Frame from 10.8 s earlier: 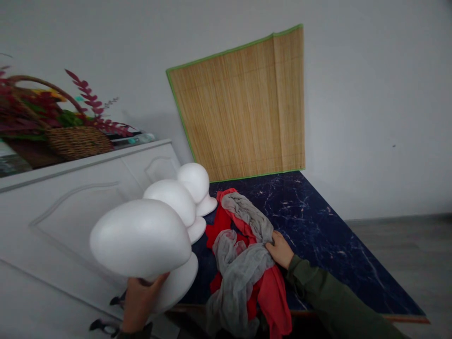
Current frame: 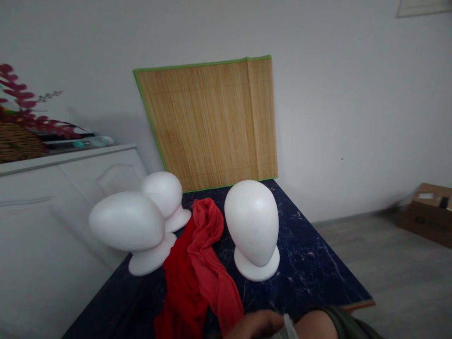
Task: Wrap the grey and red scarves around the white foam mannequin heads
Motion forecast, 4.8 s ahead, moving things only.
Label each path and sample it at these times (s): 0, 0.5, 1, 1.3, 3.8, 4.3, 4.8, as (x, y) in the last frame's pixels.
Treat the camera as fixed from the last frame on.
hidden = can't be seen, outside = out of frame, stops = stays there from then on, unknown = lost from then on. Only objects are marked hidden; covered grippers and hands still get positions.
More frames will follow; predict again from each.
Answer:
grey scarf: (286, 330) (259, 320) (238, 313) (263, 316) (292, 246) (291, 257) (260, 283)

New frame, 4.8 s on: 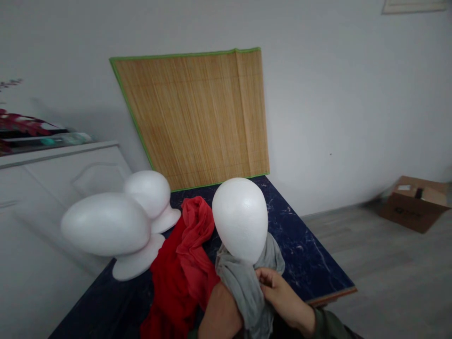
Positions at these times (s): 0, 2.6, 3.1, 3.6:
white foam mannequin head: (241, 222) hidden (267, 176) (267, 176)
grey scarf: (249, 281) hidden (258, 207) (258, 209)

